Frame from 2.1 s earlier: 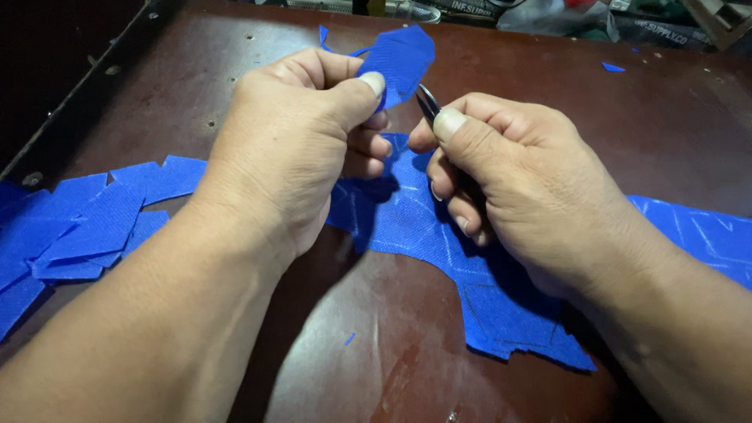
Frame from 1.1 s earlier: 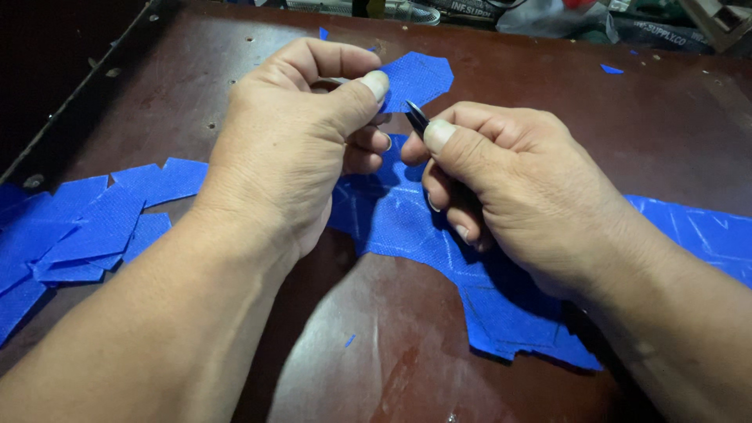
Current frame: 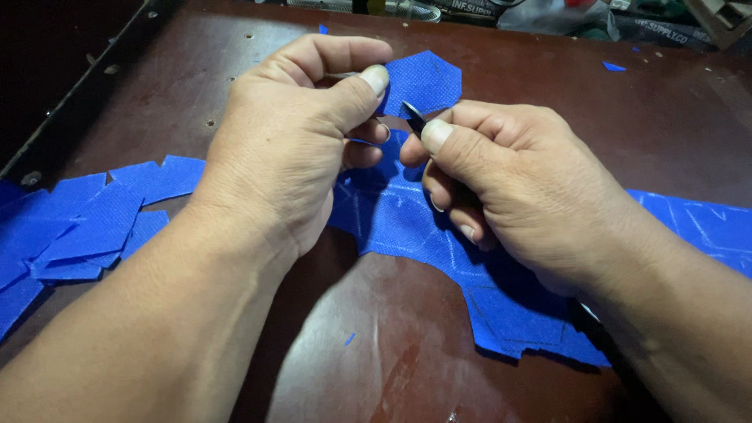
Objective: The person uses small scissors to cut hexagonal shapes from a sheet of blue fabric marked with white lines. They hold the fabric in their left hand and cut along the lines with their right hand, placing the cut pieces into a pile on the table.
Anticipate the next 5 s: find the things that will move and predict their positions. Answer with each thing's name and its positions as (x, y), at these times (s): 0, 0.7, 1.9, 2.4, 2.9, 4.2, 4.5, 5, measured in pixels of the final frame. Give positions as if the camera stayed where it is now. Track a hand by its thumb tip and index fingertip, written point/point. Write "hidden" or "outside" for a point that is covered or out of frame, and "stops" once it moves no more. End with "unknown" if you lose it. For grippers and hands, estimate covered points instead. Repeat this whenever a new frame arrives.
small black scissors: (441, 149) (449, 154) (460, 157) (467, 162) (460, 163) stops
small notched blue fabric piece: (418, 85) (386, 55) (401, 91) (403, 93) (404, 99) (411, 108) stops
left hand: (387, 70)/(387, 56) (375, 74)/(354, 66) (396, 80)/(383, 99) (394, 89)/(379, 92) (399, 88)/(378, 95) (406, 91)/(384, 92) stops
right hand: (429, 124)/(406, 164) (434, 115)/(409, 159) (443, 111)/(442, 167) (456, 104)/(430, 131) (451, 113)/(433, 161) (442, 114)/(449, 164) stops

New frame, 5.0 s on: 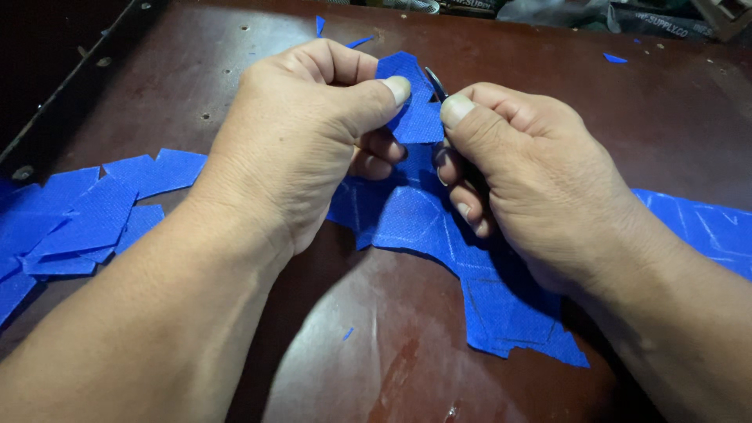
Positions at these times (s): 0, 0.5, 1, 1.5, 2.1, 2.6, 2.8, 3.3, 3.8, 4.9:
small black scissors: (458, 149) (459, 151) (459, 151) (458, 152) (457, 152) (459, 152) (459, 152) (459, 152) (474, 148) (496, 147)
small notched blue fabric piece: (411, 100) (413, 99) (414, 101) (418, 107) (419, 109) (423, 115) (423, 117) (428, 122) (407, 93) (419, 96)
left hand: (406, 83)/(384, 86) (408, 83)/(385, 84) (409, 85)/(384, 85) (416, 91)/(394, 91) (417, 92)/(392, 90) (420, 97)/(401, 95) (422, 97)/(403, 95) (430, 100)/(408, 100) (409, 99)/(389, 75) (415, 109)/(401, 100)
right hand: (443, 104)/(451, 154) (446, 104)/(454, 155) (444, 103)/(450, 160) (442, 101)/(443, 150) (440, 101)/(444, 145) (441, 100)/(461, 154) (440, 101)/(451, 154) (441, 98)/(444, 158) (456, 87)/(440, 124) (466, 79)/(473, 114)

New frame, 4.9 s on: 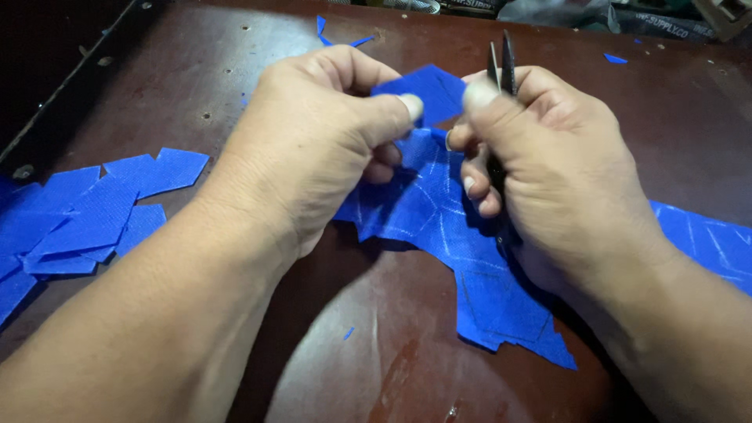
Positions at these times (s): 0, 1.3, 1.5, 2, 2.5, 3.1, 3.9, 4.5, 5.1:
small black scissors: (497, 147) (489, 147) (478, 152) (461, 162) stops
small notched blue fabric piece: (421, 95) (396, 83) (392, 76) (387, 69) (402, 81) (405, 86) (408, 89) (414, 93) (416, 96)
left hand: (417, 108)/(402, 100) (387, 81)/(386, 89) (387, 83)/(383, 87) (386, 73)/(376, 79) (402, 88)/(386, 85) (403, 91)/(390, 86) (411, 93)/(391, 85) (405, 79)/(389, 99) (410, 85)/(393, 102)
right hand: (468, 79)/(474, 113) (491, 78)/(445, 96) (478, 89)/(433, 100) (453, 109)/(412, 139) (446, 108)/(416, 144) (451, 106)/(420, 142) (450, 112)/(425, 146) (445, 111)/(447, 165) (448, 112)/(454, 168)

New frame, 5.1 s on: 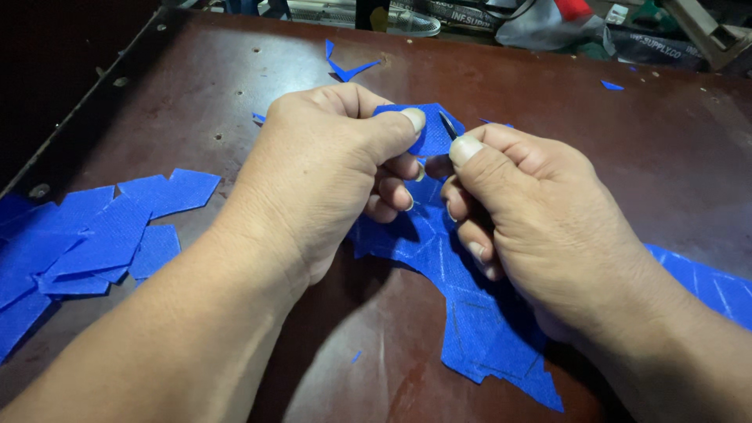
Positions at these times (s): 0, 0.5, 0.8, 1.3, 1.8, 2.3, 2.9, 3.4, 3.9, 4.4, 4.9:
small black scissors: (468, 188) (473, 188) (482, 181) (474, 184) (479, 185) (480, 197) (474, 197) (488, 194) (477, 196) stops
small notched blue fabric piece: (424, 128) (423, 130) (391, 100) (375, 79) (397, 96) (416, 116) (414, 118) (382, 90) (418, 115) (430, 140) (426, 134)
left hand: (418, 117)/(402, 133) (423, 116)/(407, 132) (368, 58)/(386, 100) (379, 102)/(357, 85) (392, 94)/(368, 107) (407, 106)/(398, 112) (411, 104)/(400, 106) (382, 112)/(365, 90) (409, 104)/(393, 113) (429, 126)/(420, 132) (421, 119)/(411, 127)
right hand: (454, 143)/(459, 197) (457, 138)/(460, 188) (482, 122)/(437, 152) (474, 127)/(445, 106) (479, 128)/(432, 146) (475, 134)/(430, 166) (462, 144)/(431, 177) (483, 135)/(441, 155) (474, 142)/(429, 174) (469, 142)/(458, 212) (479, 138)/(444, 175)

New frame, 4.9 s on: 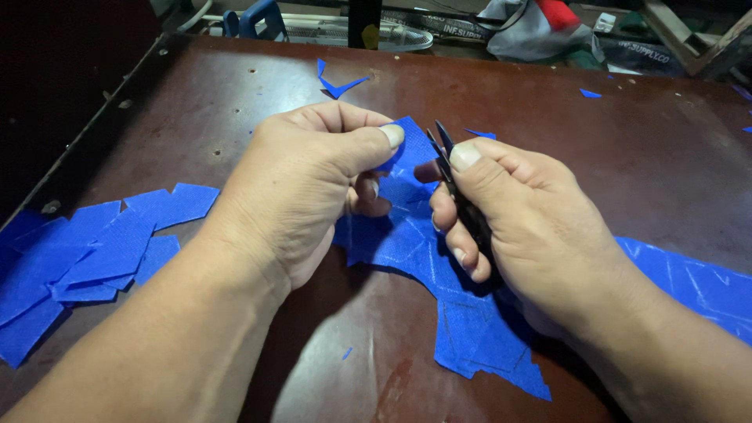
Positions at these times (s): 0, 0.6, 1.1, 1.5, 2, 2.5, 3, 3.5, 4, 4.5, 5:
small black scissors: (458, 197) (454, 198) (467, 200) (451, 206) (397, 233) (391, 265) (421, 249) (424, 242) (444, 240) (456, 229) (457, 221)
small notched blue fabric piece: (407, 145) (407, 145) (365, 116) (309, 105) (195, 153) (149, 207) (6, 267) (167, 248) stops
long blue fabric strip with white lines: (476, 291) (476, 291) (476, 291) (476, 291) (476, 291) (476, 291) (476, 291) (476, 291) (476, 291) (476, 291) (488, 231)
left hand: (402, 131)/(392, 139) (403, 132)/(401, 138) (366, 131)/(343, 109) (296, 99)/(278, 112) (184, 172)/(147, 174) (103, 235)/(97, 223) outside (190, 293)/(123, 190) (266, 270)/(249, 190) (351, 246)/(293, 161) (309, 233)/(287, 214)
right hand: (455, 147)/(425, 181) (438, 156)/(425, 189) (463, 142)/(423, 166) (432, 171)/(406, 180) (377, 256)/(372, 255) (376, 294)/(368, 245) (404, 272)/(392, 219) (409, 266)/(401, 224) (432, 255)/(422, 210) (433, 237)/(446, 188) (444, 231)/(463, 240)

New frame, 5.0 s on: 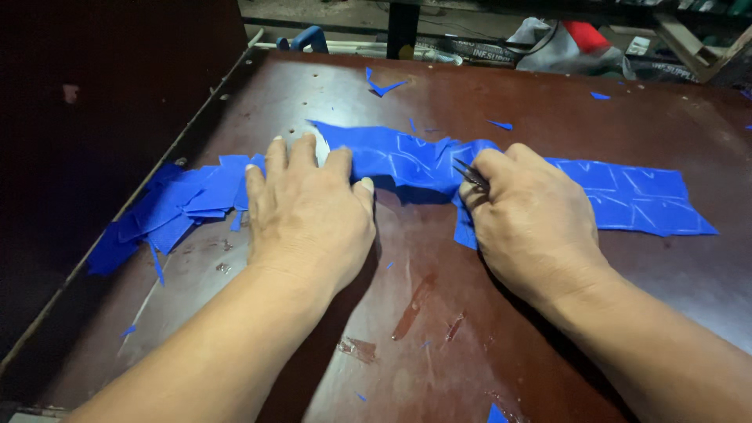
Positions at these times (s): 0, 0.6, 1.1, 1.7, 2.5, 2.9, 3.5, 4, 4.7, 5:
small black scissors: (476, 179) (471, 208) (554, 138) (563, 164) (507, 201) (508, 77) (576, 155) (545, 219) (627, 176) (729, 135)
long blue fabric strip with white lines: (499, 182) (482, 170) (563, 170) (557, 170) (474, 163) (517, 89) (561, 144) (515, 199) (616, 174) (722, 172)
V-shaped blue fabric scrap: (381, 89) (381, 89) (381, 89) (381, 89) (394, 55) (389, 30) hidden hidden hidden hidden
left hand: (364, 182)/(346, 172) (341, 192)/(360, 163) (382, 195)/(343, 107) (460, 185)/(437, 139) (423, 80)/(417, 98) (408, 54)/(405, 77) (460, 138)/(433, 125) (485, 161)/(455, 119) (568, 208)/(527, 135) (657, 160)/(590, 102)
right hand: (466, 186)/(481, 195) (462, 210)/(422, 190) (561, 144)/(545, 139) (558, 168)/(539, 146) (494, 195)/(460, 174) (503, 78)/(499, 69) (567, 159)/(552, 135) (572, 227)/(508, 194) (611, 176)/(604, 140) (711, 137)/(702, 110)

